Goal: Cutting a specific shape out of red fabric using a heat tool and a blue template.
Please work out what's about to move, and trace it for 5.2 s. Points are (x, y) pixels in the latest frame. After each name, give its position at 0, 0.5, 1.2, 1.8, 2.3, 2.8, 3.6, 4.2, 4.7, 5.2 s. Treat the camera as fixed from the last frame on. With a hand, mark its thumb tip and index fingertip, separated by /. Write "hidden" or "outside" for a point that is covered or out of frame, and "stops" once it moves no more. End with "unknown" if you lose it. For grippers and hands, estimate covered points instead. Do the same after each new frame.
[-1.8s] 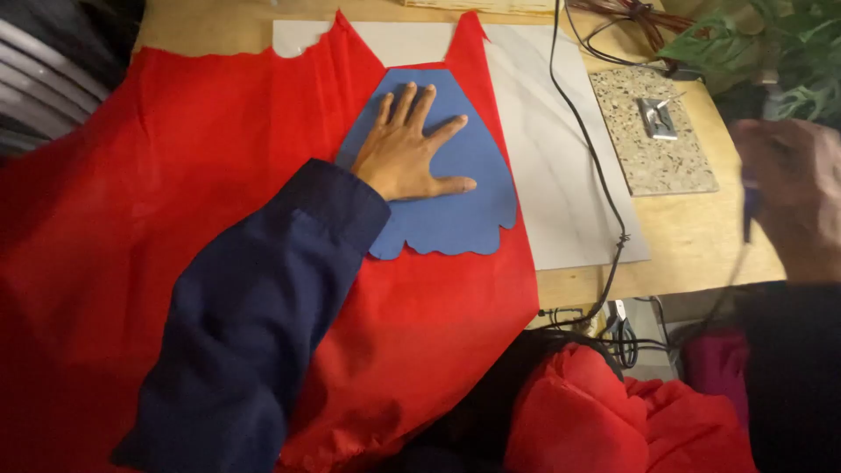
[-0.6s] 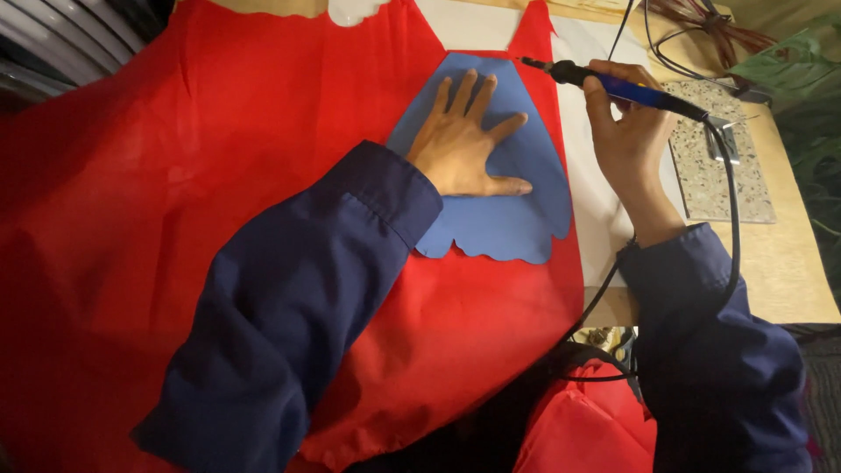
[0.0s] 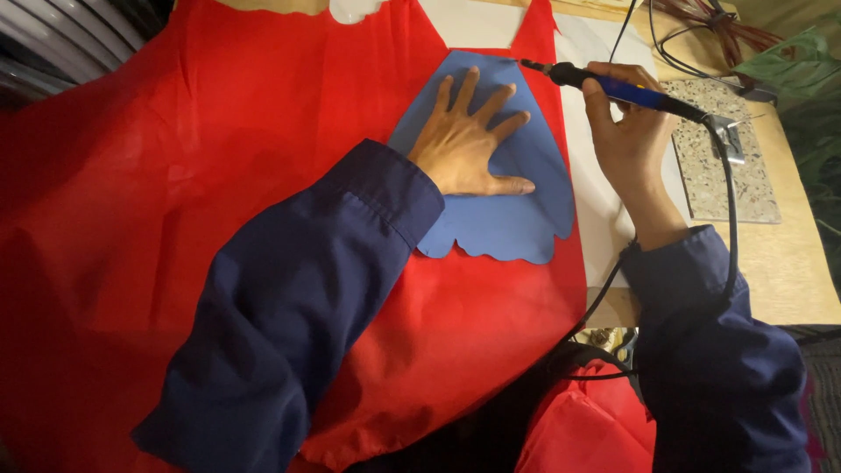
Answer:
blue and black soldering iron: (608, 87) (605, 90) (609, 120) (625, 143) (638, 162) (646, 178) (657, 208) (657, 237) (664, 256) (660, 273)
left hand: (531, 188)/(526, 114) (530, 186)/(525, 113) (532, 186)/(526, 113) (532, 188)/(526, 115) (532, 186)/(528, 113) (532, 184)/(538, 136) (528, 179)/(546, 160) (523, 173)/(550, 174) (539, 210)/(555, 174) (534, 206)/(556, 183)
right hand: (592, 81)/(590, 71) (585, 84)/(585, 77) (589, 117)/(590, 107) (608, 137)/(605, 131) (621, 155)/(618, 149) (625, 170)/(623, 161) (632, 199)/(629, 187) (633, 229)/(632, 213) (638, 253)/(635, 235) (631, 266)/(632, 250)

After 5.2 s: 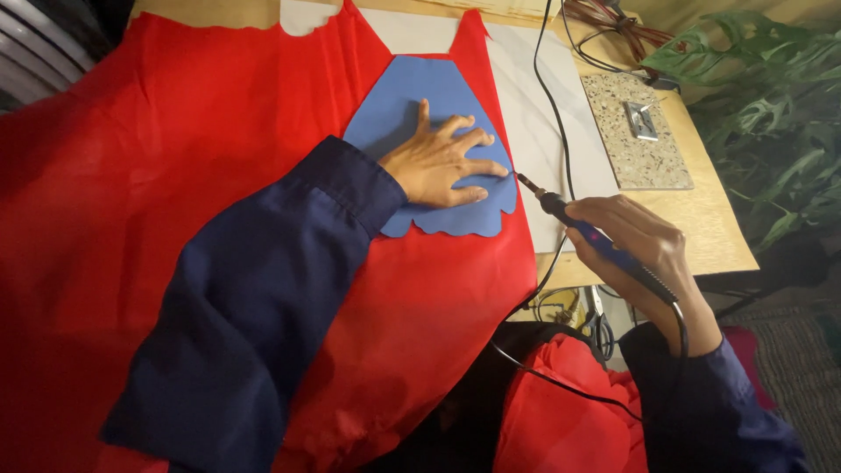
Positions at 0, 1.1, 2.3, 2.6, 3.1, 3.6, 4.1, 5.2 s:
blue and black soldering iron: (590, 234) (583, 269) (574, 294) (572, 299) (675, 269) (612, 282) (609, 281) (620, 271)
left hand: (485, 196)/(503, 174) (488, 202)/(504, 179) (490, 202)/(505, 178) (489, 202)/(505, 178) (489, 203)/(506, 178) (491, 212)/(501, 180) stops
right hand: (567, 231)/(566, 217) (561, 254)/(555, 241) (548, 280)/(545, 265) (548, 283)/(543, 268) (653, 256)/(657, 248) (585, 261)/(591, 257) (578, 256)/(584, 252) (588, 251)/(595, 247)

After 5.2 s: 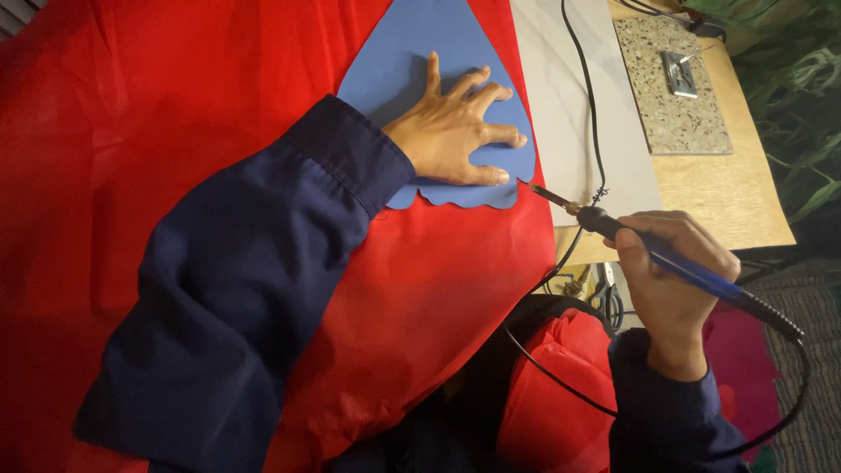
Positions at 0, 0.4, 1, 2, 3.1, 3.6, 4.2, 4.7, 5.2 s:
blue and black soldering iron: (653, 252) (659, 250) (664, 255) (635, 257) (630, 264) (627, 260) (646, 261) (638, 264) (627, 263)
left hand: (506, 181)/(516, 146) (506, 180)/(515, 146) (507, 181)/(520, 152) (508, 179)/(519, 164) stops
right hand: (618, 229)/(625, 224) (627, 226)/(630, 223) (628, 224)/(634, 220) (599, 221)/(611, 223) (594, 235)/(607, 231) (587, 230)/(601, 228) (608, 232)/(617, 230) (602, 235)/(611, 232) (588, 233)/(601, 228)

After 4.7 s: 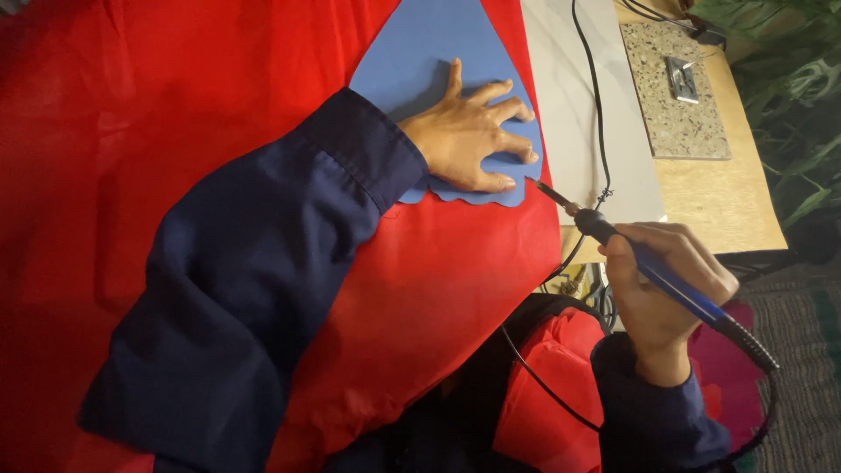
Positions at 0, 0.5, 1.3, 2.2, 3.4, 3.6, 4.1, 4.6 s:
blue and black soldering iron: (647, 264) (636, 262) (626, 284) (625, 267) (620, 288) (615, 298) (625, 285) (616, 272)
right hand: (613, 234)/(620, 232) (599, 232)/(610, 228) (595, 246)/(600, 248) (596, 228)/(601, 232) (594, 245)/(595, 255) (594, 250)/(592, 262) (606, 240)/(602, 244) (596, 229)/(594, 237)

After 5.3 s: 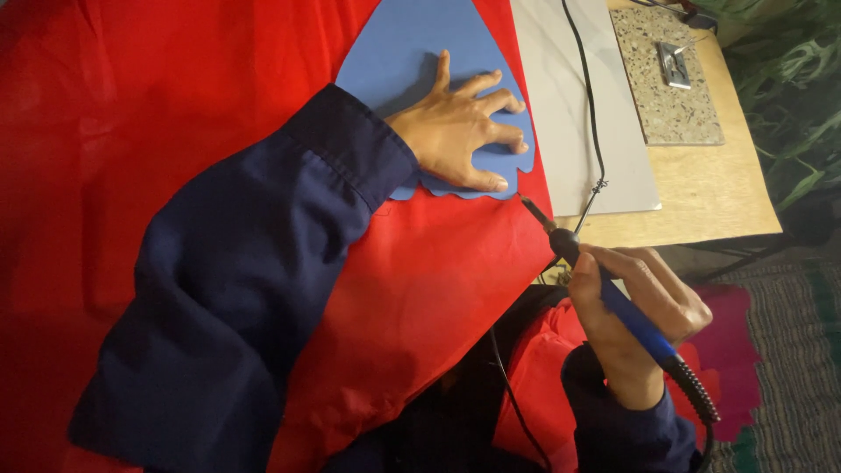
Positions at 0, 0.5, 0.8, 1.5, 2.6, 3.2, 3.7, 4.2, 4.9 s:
blue and black soldering iron: (608, 294) (608, 294) (606, 296) (602, 306) (628, 272) (649, 245) (654, 230) (662, 229) (669, 231)
right hand: (588, 249)/(583, 256) (590, 247)/(582, 253) (584, 249)/(581, 258) (581, 255)/(576, 263) (580, 229)/(584, 238) (604, 206)/(606, 224) (617, 207)/(611, 220) (626, 203)/(619, 212) (638, 204)/(625, 210)

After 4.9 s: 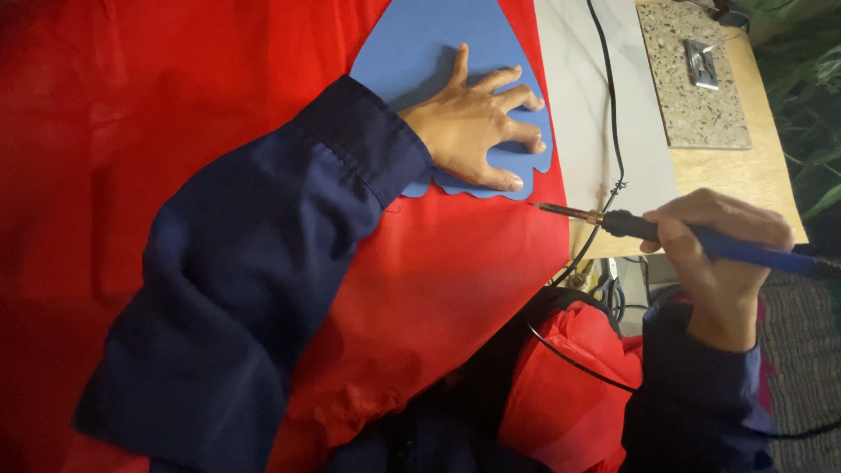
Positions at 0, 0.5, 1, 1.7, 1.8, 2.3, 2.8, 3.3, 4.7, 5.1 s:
blue and black soldering iron: (691, 239) (662, 242) (670, 242) (684, 241) (688, 241) (686, 266) (638, 259) (637, 250) (665, 238) (661, 241)
left hand: (519, 187)/(533, 154) (518, 185)/(532, 155) (517, 185)/(533, 154) (517, 186)/(532, 154) (518, 185)/(530, 153) (508, 180)/(525, 142) (501, 187)/(530, 140) stops
right hand: (659, 209)/(645, 215) (628, 214)/(617, 219) (636, 213)/(626, 216) (651, 209)/(642, 216) (655, 208)/(647, 214) (658, 232)/(649, 231) (603, 225)/(597, 233) (602, 217)/(593, 223) (630, 202)/(625, 215) (622, 203)/(622, 223)

